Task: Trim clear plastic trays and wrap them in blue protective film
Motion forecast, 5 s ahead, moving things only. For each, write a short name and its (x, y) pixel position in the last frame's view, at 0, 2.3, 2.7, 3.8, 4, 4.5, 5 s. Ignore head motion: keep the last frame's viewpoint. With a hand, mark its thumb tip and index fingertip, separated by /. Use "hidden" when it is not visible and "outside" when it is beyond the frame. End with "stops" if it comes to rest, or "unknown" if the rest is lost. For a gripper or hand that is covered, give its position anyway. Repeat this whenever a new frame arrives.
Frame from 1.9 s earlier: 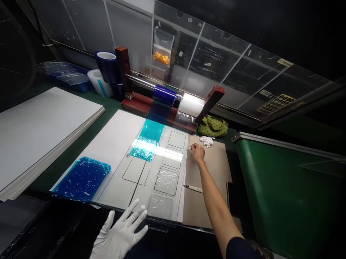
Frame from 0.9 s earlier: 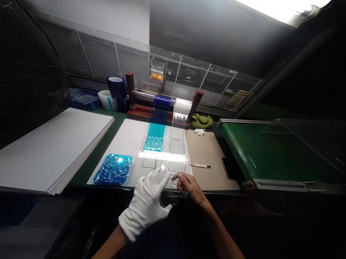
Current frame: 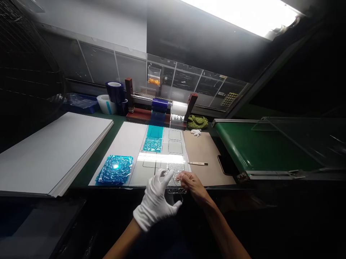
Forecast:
craft knife with cream handle: (198, 163) (196, 163) (191, 164) (168, 224) (168, 225) (192, 191) hidden
clear plastic tray: (171, 187) hidden (149, 200) (152, 230) (153, 230) (155, 208) (147, 193)
right hand: (178, 173)/(175, 182) (197, 164)/(197, 162) (192, 164)/(187, 166) outside/(170, 240) outside/(174, 240) (182, 197)/(186, 196) (195, 170)/(197, 157)

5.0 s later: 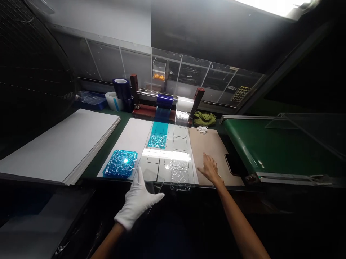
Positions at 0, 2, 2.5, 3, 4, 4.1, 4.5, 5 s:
clear plastic tray: (149, 189) (180, 143) stops
blue protective film strip: (159, 135) (159, 135) (159, 133) (159, 134) (157, 149) (157, 151) (156, 146) (156, 146)
left hand: (160, 191)/(140, 167) (161, 162)/(163, 164) (153, 125)/(151, 126) (152, 137)/(151, 138) (143, 179)/(133, 187) (143, 179)/(134, 187) (139, 185)/(137, 187) (164, 182)/(163, 180)
right hand: (199, 168)/(202, 155) (184, 146)/(186, 132) (188, 153)/(190, 141) (183, 146)/(183, 142) (158, 185)/(159, 195) (157, 184)/(158, 194) (170, 184)/(171, 190) (212, 158)/(211, 158)

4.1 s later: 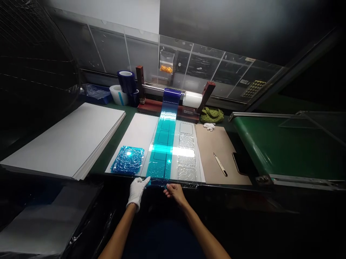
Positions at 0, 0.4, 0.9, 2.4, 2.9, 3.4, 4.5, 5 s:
craft knife with cream handle: (221, 164) (221, 164) (219, 160) (224, 176) (224, 186) (225, 184) (209, 163) (187, 145)
clear plastic tray: (187, 173) (187, 173) (187, 173) (187, 173) (186, 173) (175, 157) (162, 151) (162, 148)
left hand: (151, 176)/(142, 184) (147, 182)/(145, 184) (172, 180)/(170, 177) (182, 183)/(185, 175) (183, 184)/(186, 177) (184, 157)/(182, 158) (172, 143)/(171, 141) unknown
right hand: (166, 182)/(166, 191) (179, 182)/(178, 188) (220, 156)/(218, 156) (217, 171)/(215, 173) (219, 180)/(216, 181) (220, 176)/(217, 178) (205, 158)/(203, 160) (184, 143)/(183, 147)

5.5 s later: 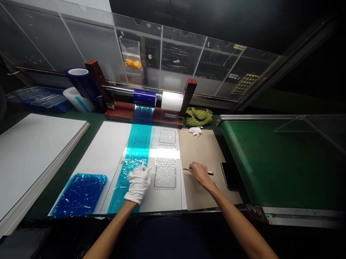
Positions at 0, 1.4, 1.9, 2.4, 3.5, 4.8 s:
craft knife with cream handle: (198, 171) (187, 184) (184, 182) (160, 185) (164, 185) (136, 157)
clear plastic tray: (165, 174) (138, 135) (140, 141) (141, 146) stops
blue protective film strip: (136, 156) (136, 156) (136, 156) (136, 156) (127, 169) (140, 141)
left hand: (154, 173)/(151, 169) (136, 140)/(133, 140) unknown
right hand: (192, 169)/(190, 171) (184, 183)/(183, 187) (180, 180)/(180, 184) (159, 185)/(149, 180) (163, 184)/(154, 183) (136, 157)/(128, 155)

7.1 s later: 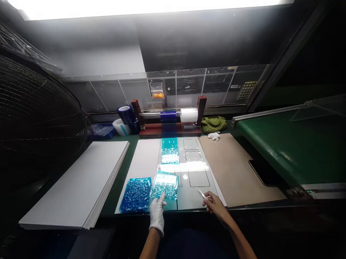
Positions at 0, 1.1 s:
craft knife with cream handle: (206, 198) (216, 181)
clear plastic tray: (165, 186) (138, 191)
left hand: (164, 190)/(163, 200) (163, 200)/(162, 204)
right hand: (203, 199)/(203, 198) (216, 181)/(214, 180)

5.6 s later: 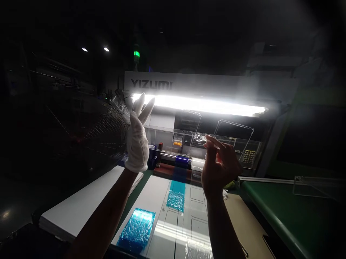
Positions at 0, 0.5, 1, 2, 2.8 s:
pair of clear plastic trays joined by a sprue: (202, 138) (202, 139) (189, 141) (177, 144) (188, 132)
right hand: (209, 142)/(205, 138) (216, 144)/(212, 137) (192, 145)/(188, 143) (189, 151)/(183, 148) (201, 136)/(196, 136)

